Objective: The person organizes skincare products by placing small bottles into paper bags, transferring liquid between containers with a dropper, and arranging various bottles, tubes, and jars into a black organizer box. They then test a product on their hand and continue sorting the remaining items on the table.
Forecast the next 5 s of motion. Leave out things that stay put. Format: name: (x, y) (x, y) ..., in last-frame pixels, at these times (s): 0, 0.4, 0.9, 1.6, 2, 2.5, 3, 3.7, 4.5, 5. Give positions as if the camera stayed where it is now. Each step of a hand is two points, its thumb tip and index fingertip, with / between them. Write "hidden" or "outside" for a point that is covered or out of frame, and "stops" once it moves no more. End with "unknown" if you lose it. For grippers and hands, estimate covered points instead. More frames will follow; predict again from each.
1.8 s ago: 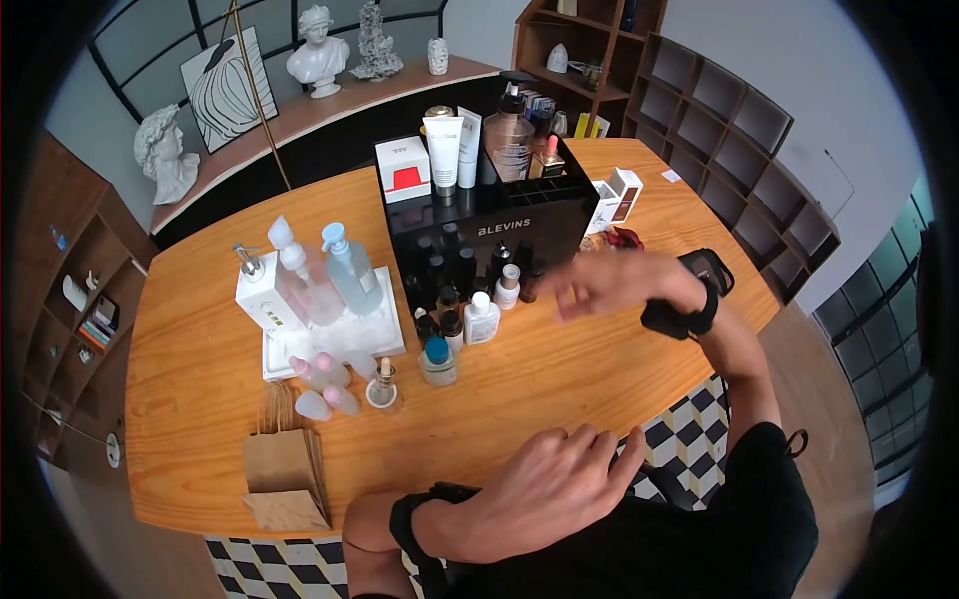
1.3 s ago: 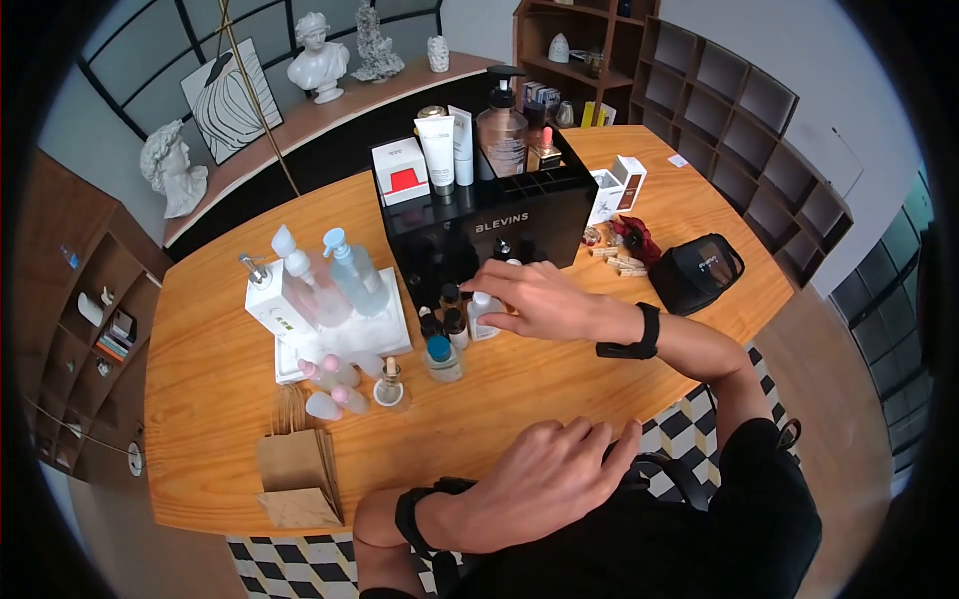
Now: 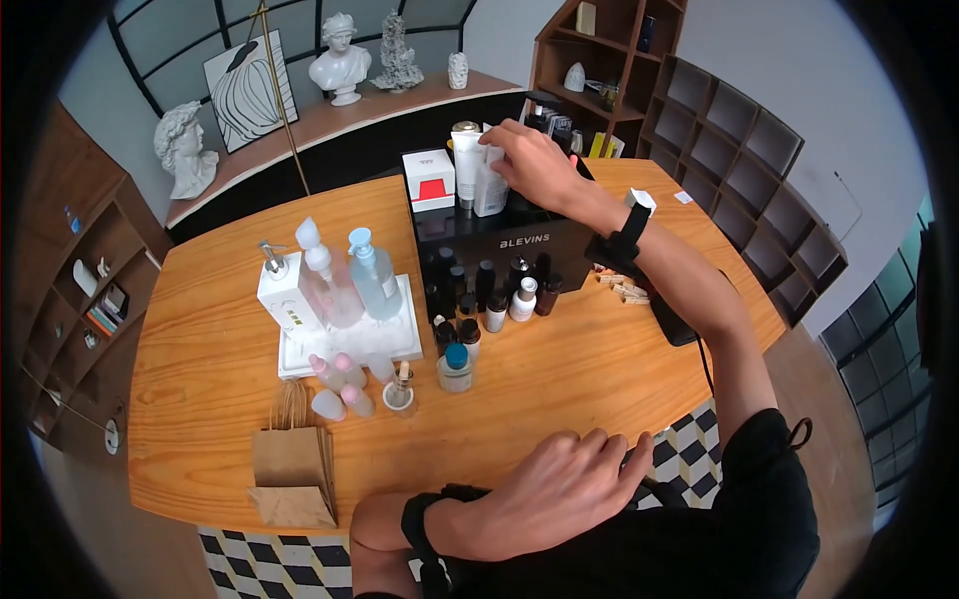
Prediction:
clear bottle with teal cap: (456, 368) (456, 368) (461, 374) (454, 190) (455, 185) (461, 172) stops
small white bottle with silver cap: (523, 299) (523, 299) (523, 299) (523, 299) (523, 299) (523, 299) (529, 300) (513, 207) (422, 196) (422, 186)
dark red bottle with black cap: (547, 295) (547, 295) (547, 295) (547, 295) (547, 295) (547, 295) (549, 300) (544, 222) (439, 212) (428, 210)
right hand: (497, 163)/(486, 142) (500, 309)/(487, 296) (461, 375)/(439, 342) (452, 171)/(447, 152) (448, 151)/(452, 135) (550, 288)/(548, 273) (535, 297)/(531, 278) (541, 202)/(536, 177) (422, 185)/(428, 170) (427, 192)/(424, 182)

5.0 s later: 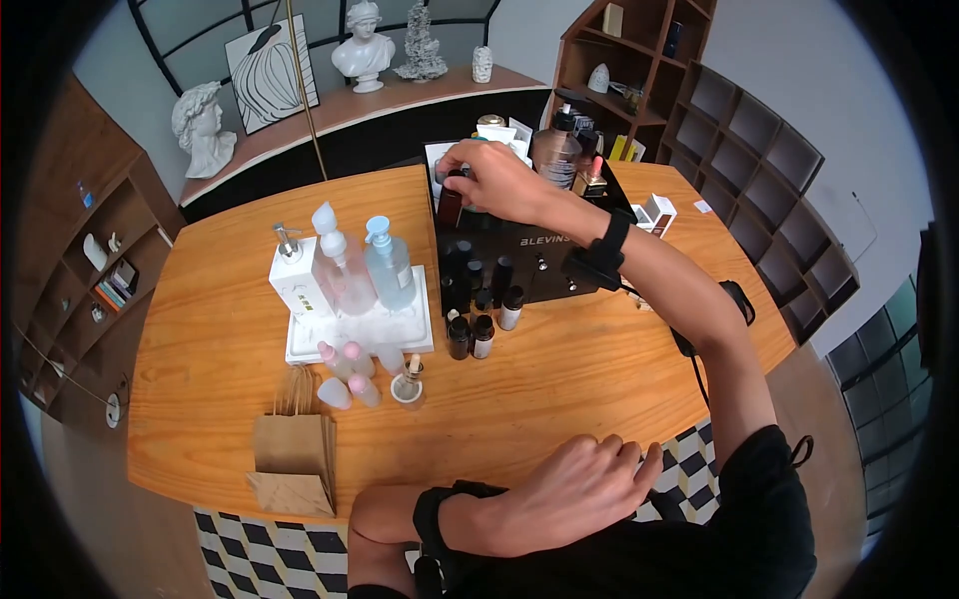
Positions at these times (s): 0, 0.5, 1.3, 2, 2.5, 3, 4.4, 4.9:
black bottle with black cap: (458, 338) (458, 338) (484, 262) (467, 198) stops
brown bottle with white label: (482, 337) (482, 337) (527, 275) (493, 204) (494, 193) stops
amber bottle with black cap: (484, 301) (484, 301) (484, 301) (484, 301) (484, 301) (481, 315) (517, 190) (517, 193)
white-labelled bottle with black cap: (511, 308) (511, 308) (511, 308) (511, 308) (511, 308) (507, 316) (537, 200) (534, 204)
right hand: (449, 184)/(447, 173) (488, 272)/(479, 258) (522, 254)/(511, 221) (486, 185)/(474, 161) (523, 190)/(519, 178) (500, 311)/(477, 287) (521, 171)/(523, 159) (527, 177)/(538, 159)

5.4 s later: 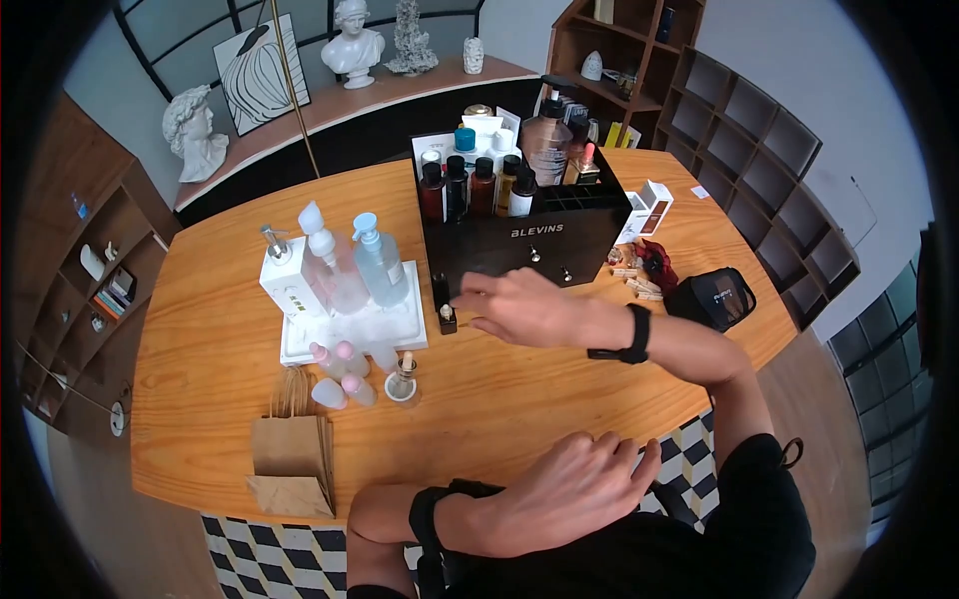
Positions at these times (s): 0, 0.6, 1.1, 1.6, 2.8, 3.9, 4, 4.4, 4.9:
tiny dark dropper bottle: (447, 317) (459, 274) (474, 205) stops
left hand: (617, 484)/(643, 441) (613, 486)/(645, 443) (614, 489)/(645, 445) (610, 495)/(643, 449) (611, 489)/(621, 465) (382, 493)/(377, 476) (361, 477)/(356, 460) (351, 413)/(329, 379) (374, 397)/(353, 385)
right hand: (478, 323)/(471, 307) (472, 276)/(463, 258) (481, 201)/(481, 194) (535, 364)/(504, 357) (506, 444)/(500, 434) (568, 461)/(564, 450) (573, 458)/(569, 448) (482, 390)/(475, 377) (417, 361)/(409, 335)

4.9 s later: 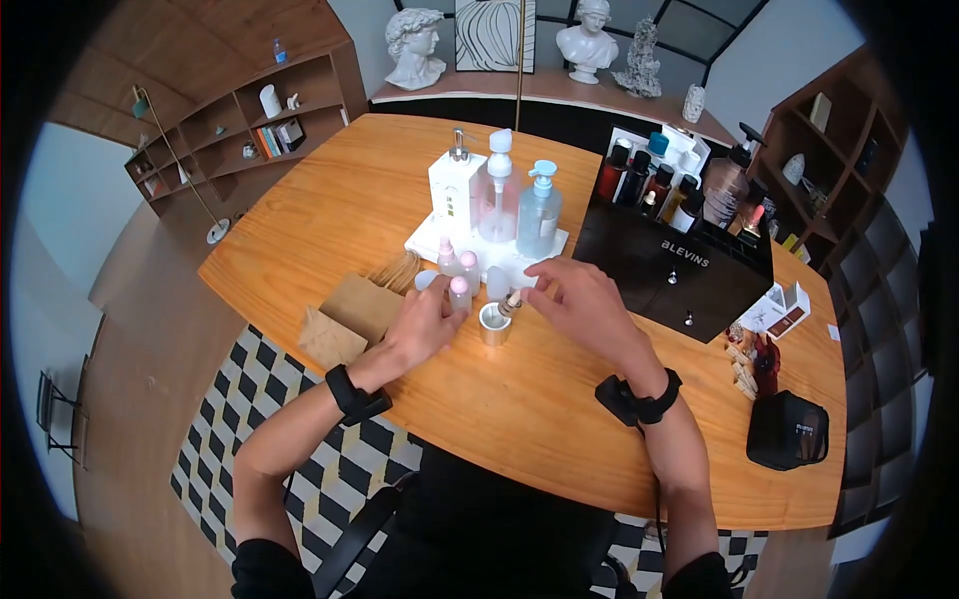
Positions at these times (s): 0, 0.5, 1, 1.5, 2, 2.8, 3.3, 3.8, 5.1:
small frosted travel bottle: (460, 299) (443, 329) (451, 339) (459, 318) (483, 340) (476, 351) stops
round pink bottle cap: (458, 285) (433, 309) (447, 322) (453, 295) (500, 305) (493, 321) (488, 332) (503, 335) (498, 332)
small gold jar with white rim: (494, 322) (494, 322) (496, 322) (509, 337) hidden hidden hidden (511, 337) (511, 337)
left hand: (465, 313)/(455, 294) (443, 337)/(433, 317) (453, 348)/(436, 320) (460, 327)/(452, 309) (487, 349)/(483, 313) (487, 371)/(477, 340) (477, 369)/(468, 338) stops
right hand: (525, 296)/(532, 274) (497, 332)/(544, 249) (490, 334)/(538, 256) (513, 347)/(533, 270) (484, 316)/(494, 307) (486, 323)/(492, 307) (485, 334)/(483, 314) (490, 333)/(490, 313) (513, 320)/(517, 317)

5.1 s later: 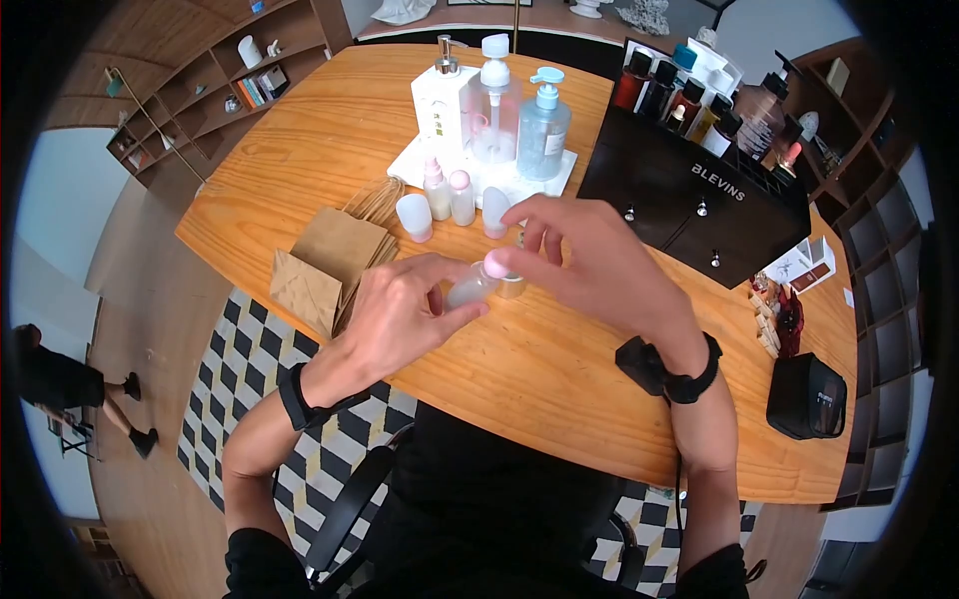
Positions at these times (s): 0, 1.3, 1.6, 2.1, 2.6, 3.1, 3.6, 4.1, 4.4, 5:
small frosted travel bottle: (472, 286) (452, 274) (453, 273) (460, 269) (460, 267) (461, 268) (461, 272) (466, 269) stops
round pink bottle cap: (496, 265) (557, 267) stops
glass dropper with gold collar: hidden (521, 249) (524, 244) (521, 240) (521, 246) (523, 243) (524, 242) (537, 207) (515, 226) (503, 242)
left hand: (474, 311)/(465, 276) (451, 301)/(436, 269) (453, 300)/(438, 268) (460, 297)/(443, 266) (461, 292)/(447, 261) (459, 294)/(448, 261) (454, 293)/(453, 258) (461, 290)/(460, 255) (469, 291)/(464, 255) (474, 289)/(464, 259)
right hand: (516, 250)/(520, 246) (524, 234)/(531, 241) (526, 233)/(536, 234) (528, 226)/(531, 229) (531, 232)/(533, 233) (532, 229)/(534, 234) (536, 229)/(539, 233) (548, 194)/(551, 193) (525, 208)/(523, 211) (507, 230)/(507, 232)

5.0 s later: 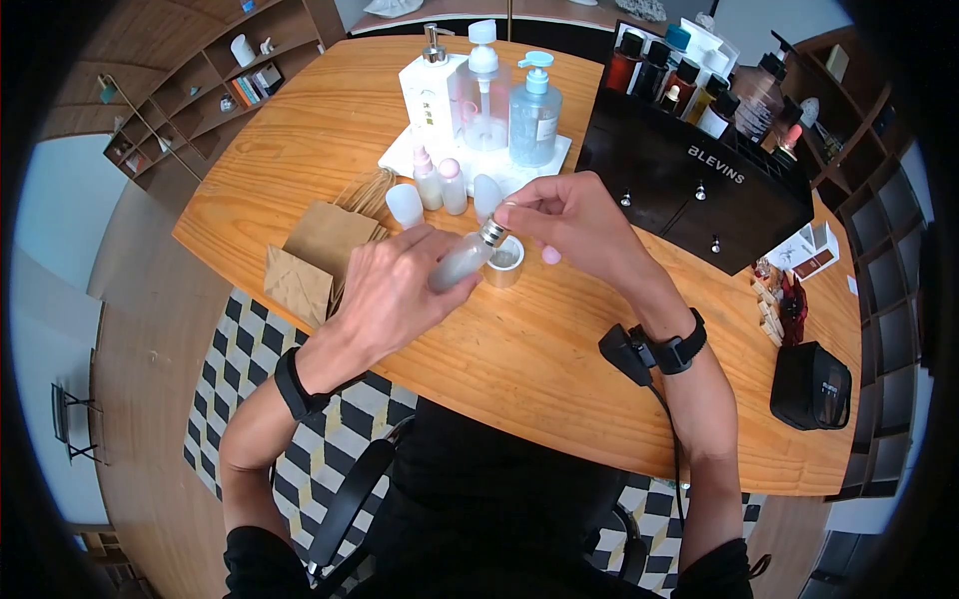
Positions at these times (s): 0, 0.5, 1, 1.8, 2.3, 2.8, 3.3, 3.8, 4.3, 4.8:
round pink bottle cap: (551, 255) (551, 255) (551, 255) (551, 255) (551, 255) (551, 255) (551, 255) (554, 252) (487, 256) (486, 257)
glass dropper with gold collar: (494, 231) (517, 199) (526, 210) (517, 225) (511, 229) (508, 239) (512, 238) (512, 238) hidden hidden
left hand: (465, 279)/(454, 249) (465, 281)/(455, 247) (456, 281)/(445, 249) (455, 282)/(442, 249) (454, 282)/(444, 250) (454, 283)/(441, 252) (454, 283)/(440, 253) (454, 287)/(441, 254) (469, 299)/(458, 267) (465, 299)/(458, 264)
right hand: (496, 218)/(497, 220) (525, 184)/(523, 184) (531, 197)/(536, 196) (518, 212)/(523, 213) (517, 216)/(523, 217) (514, 227)/(511, 221) (559, 235)/(557, 229) (558, 247)/(563, 243) (500, 266)/(493, 249) (500, 267)/(486, 252)

